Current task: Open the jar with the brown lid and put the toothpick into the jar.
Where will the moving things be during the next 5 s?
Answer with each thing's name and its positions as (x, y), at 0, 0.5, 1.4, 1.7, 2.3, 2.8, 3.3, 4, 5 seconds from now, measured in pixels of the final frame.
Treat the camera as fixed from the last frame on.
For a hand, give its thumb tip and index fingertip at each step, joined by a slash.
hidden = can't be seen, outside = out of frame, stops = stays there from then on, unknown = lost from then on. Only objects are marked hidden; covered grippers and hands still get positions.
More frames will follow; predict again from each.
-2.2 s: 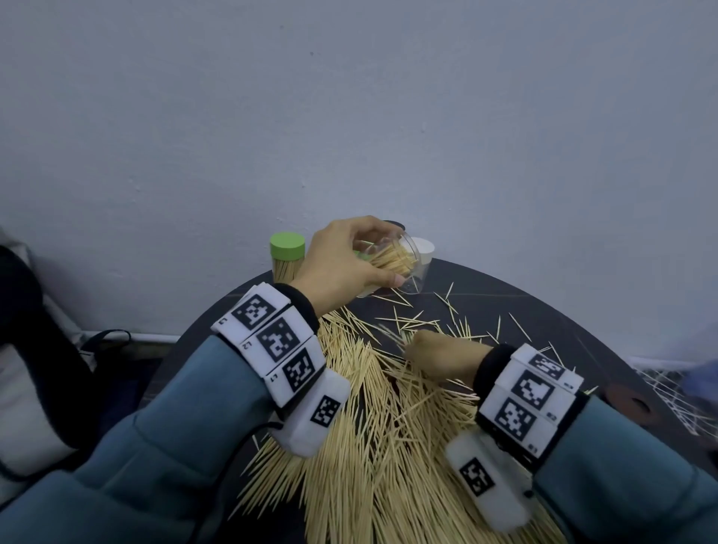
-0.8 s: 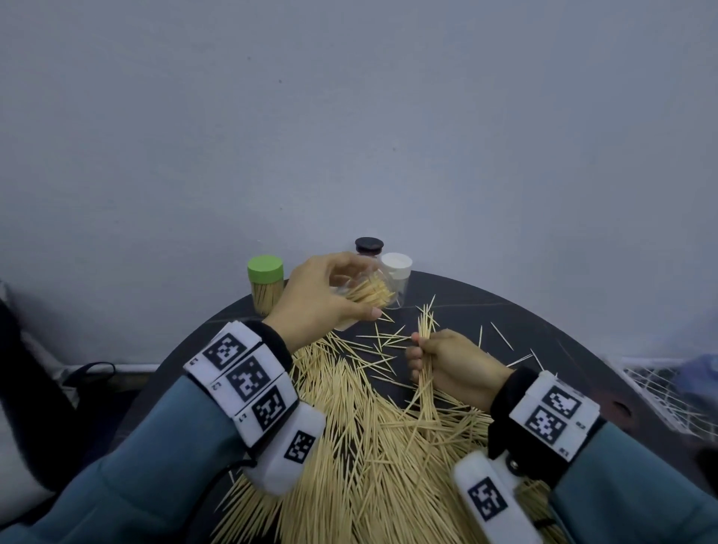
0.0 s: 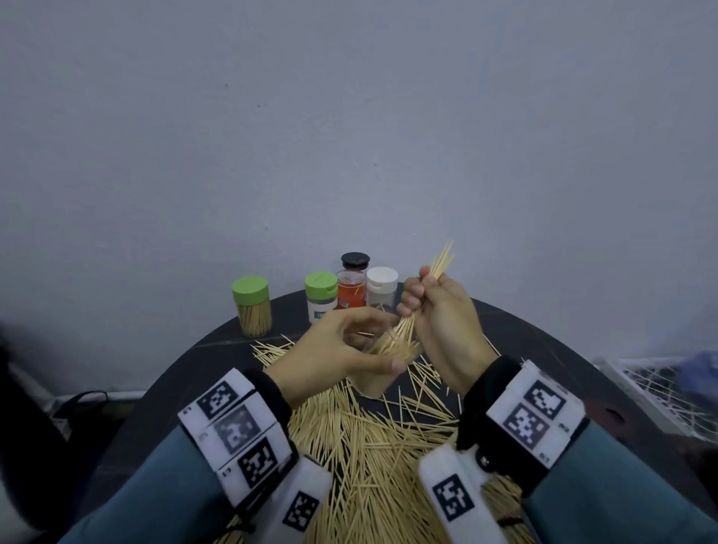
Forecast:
clear plastic toothpick jar: (384, 366) (373, 347) (358, 329) (354, 322) (363, 329) stops
bunch of toothpicks: (420, 298) (391, 299) (364, 311) hidden hidden hidden hidden hidden hidden
left hand: (403, 366)/(403, 318) (392, 333)/(390, 304) (380, 327)/(377, 286) (376, 337)/(371, 287) (382, 355)/(385, 300) (380, 347)/(376, 293) stops
right hand: (424, 273)/(418, 272) (388, 286)/(370, 288) (377, 293)/(369, 291) (372, 309)/(369, 306) (377, 318)/(373, 310) (383, 311)/(384, 300) (428, 367)/(434, 351) (365, 456)/(398, 404) (386, 377)/(382, 393)

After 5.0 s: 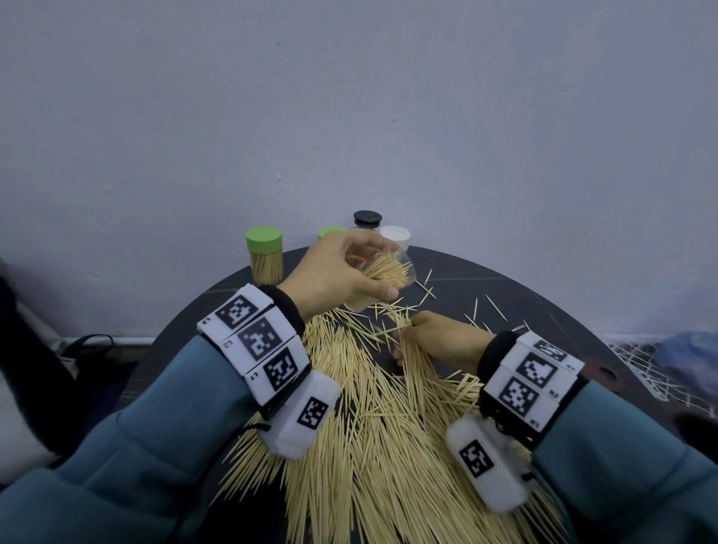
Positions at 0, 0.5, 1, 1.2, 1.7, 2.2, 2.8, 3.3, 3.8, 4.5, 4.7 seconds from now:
clear plastic toothpick jar: (381, 276) (379, 285) (381, 288) (383, 286) (398, 309) (397, 307) (397, 314) (400, 317) (393, 303) (393, 315) (385, 296)
bunch of toothpicks: (411, 353) (416, 351) (420, 330) (434, 299) (455, 254) (429, 258) (425, 276) (423, 281) (409, 270) (402, 288) (393, 273)
left hand: (400, 293)/(398, 245) (399, 300)/(397, 253) (399, 303)/(397, 256) (402, 303)/(399, 256) (417, 324)/(420, 278) (418, 301)/(425, 271) (420, 311)/(427, 274) (421, 307)/(422, 284) (411, 288)/(411, 270) (411, 300)/(411, 284) (401, 283)/(400, 265)
right hand: (398, 328)/(395, 341) (398, 335)/(402, 333) (409, 296)/(408, 301) (434, 257)/(430, 264) (471, 215)/(465, 217) (429, 231)/(412, 231) (436, 227)/(421, 238) (436, 232)/(437, 232) (423, 233)/(402, 223) (404, 254)/(377, 254) (407, 253)/(384, 242)

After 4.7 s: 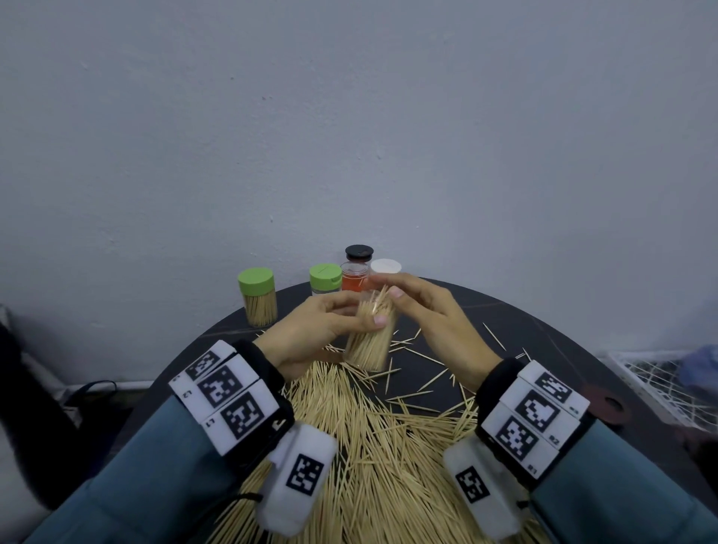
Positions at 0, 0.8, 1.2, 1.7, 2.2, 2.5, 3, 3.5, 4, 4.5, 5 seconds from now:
clear plastic toothpick jar: (371, 334) (366, 335) (372, 333) (370, 333) (366, 330) (353, 323) (334, 318) (373, 330) (360, 328) (382, 335) (383, 340)
left hand: (385, 322)/(386, 302) (387, 341)/(385, 299) (398, 351)/(395, 304) (395, 349)/(392, 301) (387, 339)/(384, 291) (371, 333)/(369, 289) (363, 328)/(355, 285) (396, 343)/(396, 295) (386, 343)/(382, 288) (409, 351)/(407, 299) (405, 351)/(407, 304)
right hand: (390, 290)/(367, 280) (381, 312)/(379, 301) (385, 311)/(386, 313) (380, 315)/(385, 318) (387, 309)/(388, 307) (390, 308)/(388, 309) (400, 502)/(401, 428) outside/(437, 498) (431, 521)/(425, 465) outside/(535, 427) (522, 537)/(533, 467)

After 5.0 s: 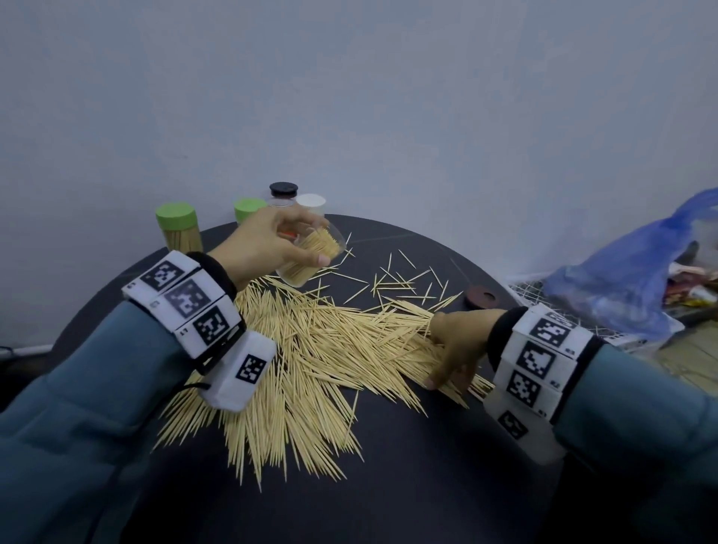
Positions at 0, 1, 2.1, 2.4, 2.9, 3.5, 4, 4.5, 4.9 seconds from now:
clear plastic toothpick jar: (311, 254) (312, 257) (304, 248) (297, 242) (296, 244) (296, 246) (296, 247) (296, 249) (300, 261)
bunch of toothpicks: hidden hidden hidden hidden hidden hidden (369, 301) (349, 253) (355, 197)
left hand: (330, 259)/(330, 222) (331, 265)/(333, 225) (321, 252)/(321, 214) (316, 247)/(315, 209) (313, 248)/(310, 211) (313, 251)/(309, 214) (313, 250)/(310, 214) (317, 254)/(312, 217) (322, 270)/(321, 231)
right hand: (422, 385)/(432, 344) (429, 361)/(420, 349) (423, 286)/(426, 286) (404, 285)/(401, 290) (365, 308)/(385, 298) (347, 314)/(357, 302) (343, 293)/(354, 305) (328, 234)/(327, 236) (349, 169)/(349, 166)

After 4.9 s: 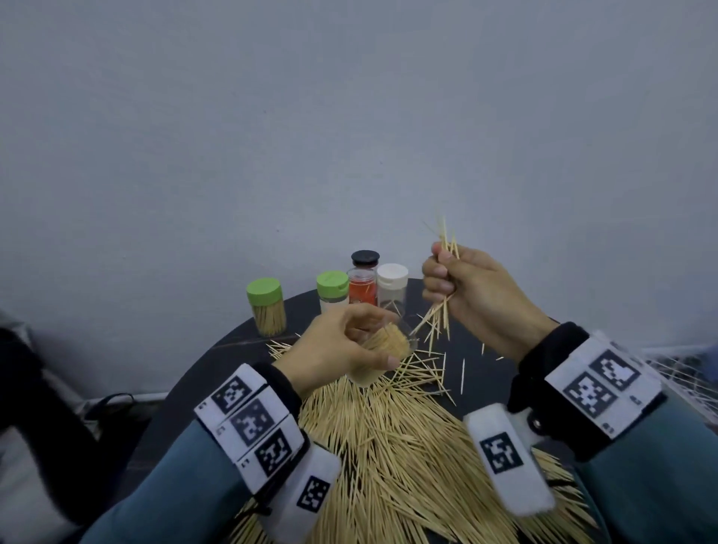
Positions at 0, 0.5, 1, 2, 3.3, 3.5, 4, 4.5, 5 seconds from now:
clear plastic toothpick jar: (379, 352) (396, 363) (396, 355) (391, 353) (348, 311) (350, 309) (361, 322) (363, 327) (365, 331)
bunch of toothpicks: (442, 283) (423, 291) (414, 316) (394, 328) hidden hidden hidden hidden hidden
left hand: (403, 365)/(402, 317) (412, 357)/(414, 324) (413, 347)/(412, 316) (403, 343)/(405, 317) (362, 305)/(355, 271) (364, 306)/(361, 271) (380, 321)/(374, 286) (382, 324)/(375, 287) (382, 331)/(380, 291)
right hand: (436, 250)/(435, 250) (419, 268)/(407, 274) (422, 262)/(402, 279) (391, 299)/(363, 291) (397, 327)/(392, 317) (413, 427)/(436, 397) (421, 443)/(420, 401) (426, 397)/(432, 402) (411, 393)/(420, 409)

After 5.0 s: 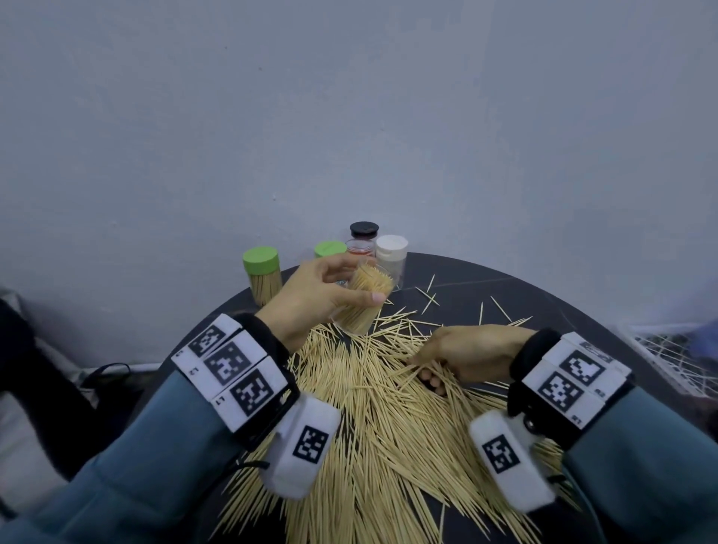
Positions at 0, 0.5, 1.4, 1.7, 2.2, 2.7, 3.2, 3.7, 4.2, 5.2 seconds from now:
clear plastic toothpick jar: (365, 298) (366, 302) (370, 300) (370, 301) (392, 327) (387, 320) (391, 330) (386, 319) (383, 320) (368, 302)
bunch of toothpicks: (440, 376) (440, 385) (429, 364) (424, 332) (453, 239) (410, 268) (418, 283) (408, 287) (394, 290) hidden
left hand: (382, 298)/(380, 259) (385, 300)/(383, 260) (389, 294)/(386, 263) (389, 301)/(386, 265) (406, 332)/(412, 295) (409, 319)/(413, 286) (415, 334)/(418, 302) (397, 319)/(407, 295) (396, 315)/(403, 297) (380, 318)/(385, 269)
right hand: (409, 361)/(418, 376) (407, 386)/(428, 392) (409, 345)/(411, 360) (403, 322)/(407, 326) (444, 217)/(434, 221) (400, 261)/(373, 257) (405, 253)/(387, 258) (418, 247)/(398, 264) (402, 260)/(370, 251) (383, 283)/(357, 270)

